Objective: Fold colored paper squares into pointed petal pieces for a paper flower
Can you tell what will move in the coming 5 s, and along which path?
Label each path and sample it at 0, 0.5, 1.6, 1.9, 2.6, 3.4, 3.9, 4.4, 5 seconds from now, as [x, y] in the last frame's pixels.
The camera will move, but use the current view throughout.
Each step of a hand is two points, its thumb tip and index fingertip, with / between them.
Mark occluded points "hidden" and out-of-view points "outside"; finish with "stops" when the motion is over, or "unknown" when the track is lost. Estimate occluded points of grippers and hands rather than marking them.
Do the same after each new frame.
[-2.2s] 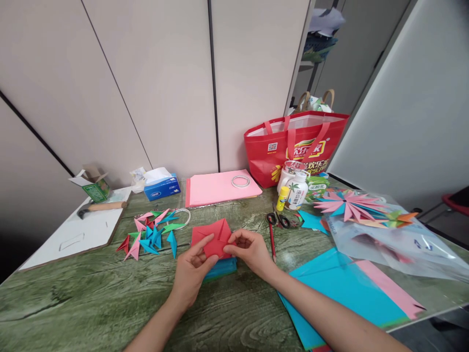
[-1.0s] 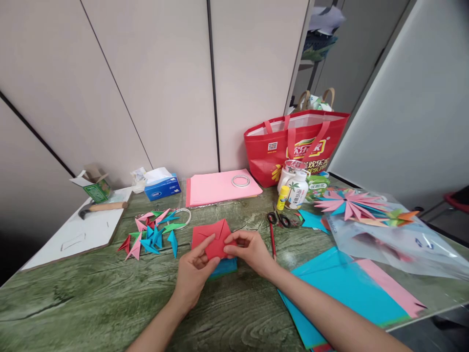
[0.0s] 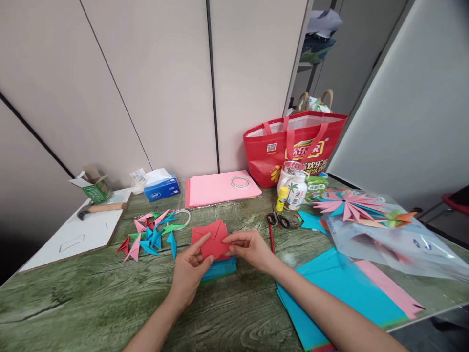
left hand: [217, 256]/[209, 232] [214, 251]/[208, 230] [212, 247]/[213, 238] [208, 245]/[201, 228] [207, 248]/[208, 233] [216, 256]/[216, 237] [214, 252]/[217, 241] [215, 252]/[213, 243] [215, 253]/[213, 244]
right hand: [227, 251]/[223, 244] [230, 245]/[222, 238] [222, 260]/[222, 247] [229, 249]/[222, 243] [224, 260]/[215, 257] [225, 250]/[225, 256] [223, 253]/[224, 247] stops

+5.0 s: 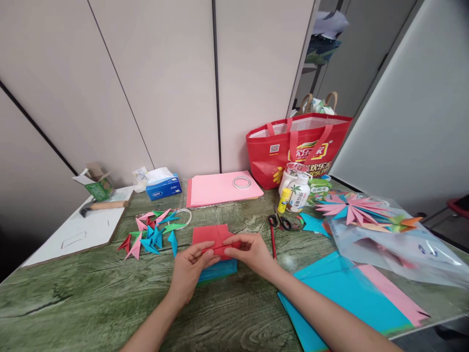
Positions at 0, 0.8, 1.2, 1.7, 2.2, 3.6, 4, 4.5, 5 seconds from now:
folded red paper piece: [221, 244] [221, 242] [221, 243] [221, 244] [221, 243] [218, 247] [222, 256] [220, 268] [220, 270]
left hand: [216, 253]/[214, 244] [213, 252]/[213, 246] [213, 253]/[212, 249] [216, 255]/[215, 246] [217, 256]/[214, 248] [211, 250]/[208, 241] [217, 251]/[219, 245] [219, 255]/[208, 274] [219, 258]/[209, 275]
right hand: [224, 252]/[223, 246] [226, 250]/[226, 244] [226, 251]/[226, 245] [223, 254]/[224, 249] [223, 255]/[229, 254] [227, 258]/[225, 236] [226, 246]/[230, 243] [226, 259]/[222, 259] [225, 257]/[215, 243]

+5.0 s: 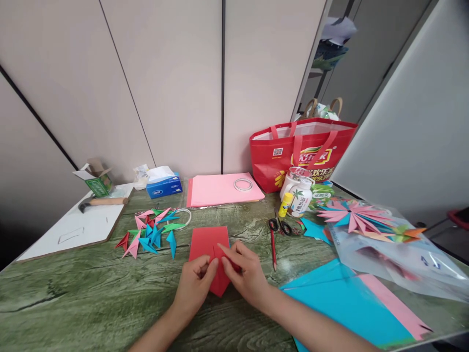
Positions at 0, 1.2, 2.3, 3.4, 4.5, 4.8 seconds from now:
folded red paper piece: [219, 273] [214, 273] [222, 290] [219, 268] [220, 260] [219, 260]
left hand: [219, 261]/[208, 278] [223, 261]/[216, 274] [233, 270]/[233, 281] [221, 257]/[223, 246] [223, 263]/[223, 268] [224, 263]/[219, 271]
right hand: [225, 260]/[215, 245] [216, 276]/[209, 251] [223, 256]/[222, 263] [221, 263]/[215, 246] [227, 264]/[226, 253] [228, 269]/[226, 256]

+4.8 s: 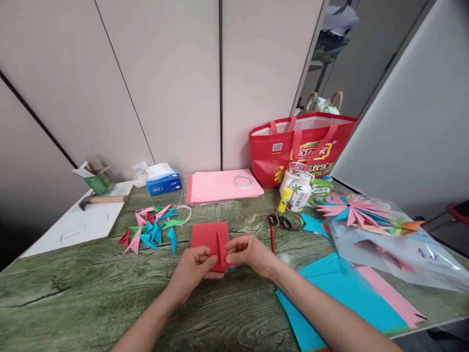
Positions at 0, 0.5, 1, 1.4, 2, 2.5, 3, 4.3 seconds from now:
folded red paper piece: [218, 254] [216, 257] [217, 256] [219, 256] [219, 257] [218, 257] [223, 267] [226, 267]
left hand: [223, 257]/[219, 265] [221, 264]/[206, 266] [225, 262]/[203, 265] [224, 257]/[216, 267] [225, 258]/[211, 266] [224, 256]/[213, 267] [232, 267]/[222, 274] [232, 265]/[228, 275]
right hand: [227, 263]/[225, 250] [223, 267]/[223, 259] [224, 265]/[224, 257] [224, 262]/[225, 255] [224, 263]/[224, 256] [222, 267]/[225, 259] [223, 253]/[225, 253] [225, 240]/[233, 258]

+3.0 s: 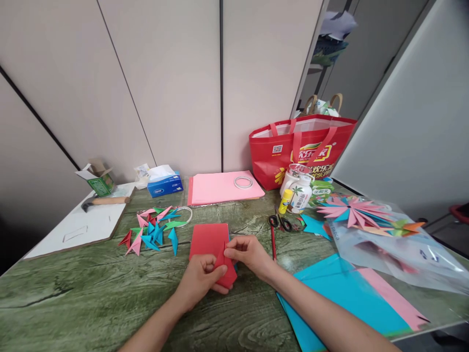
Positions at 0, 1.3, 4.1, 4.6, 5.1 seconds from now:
folded red paper piece: [224, 268] [227, 268] [216, 254] [225, 264] [227, 270]
left hand: [233, 268]/[223, 275] [232, 266]/[228, 276] [221, 252]/[213, 258] [227, 258]/[229, 264] [231, 261]/[231, 275]
right hand: [224, 254]/[226, 254] [226, 242]/[234, 259] unknown

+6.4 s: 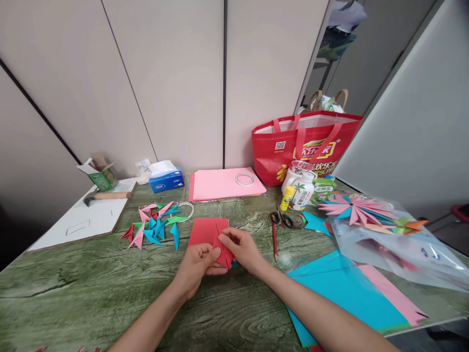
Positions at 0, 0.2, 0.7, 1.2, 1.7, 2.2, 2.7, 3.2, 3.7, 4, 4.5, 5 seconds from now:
folded red paper piece: [222, 249] [214, 242] [210, 240] [214, 246] [217, 248] [217, 250] [217, 250] [216, 251] [215, 252] [216, 253] [211, 237] [210, 231]
left hand: [224, 249]/[220, 259] [219, 243]/[219, 249] [214, 240]/[213, 242] [217, 242]/[211, 243] [215, 246]/[212, 242] [215, 248]/[211, 243] [213, 245]/[213, 239] [212, 245]/[217, 242] [215, 245]/[213, 245] [214, 244]/[212, 245] [214, 241]/[214, 235] [210, 239]/[201, 223]
right hand: [220, 237]/[222, 242] [220, 238]/[220, 233] [219, 240]/[223, 228] [220, 239]/[222, 226] [218, 244]/[219, 239] [218, 246]/[219, 241] [218, 244]/[216, 237] [218, 242]/[214, 239] [218, 244]/[215, 247] [217, 244]/[214, 245] [221, 243]/[214, 245] [217, 244]/[222, 238]

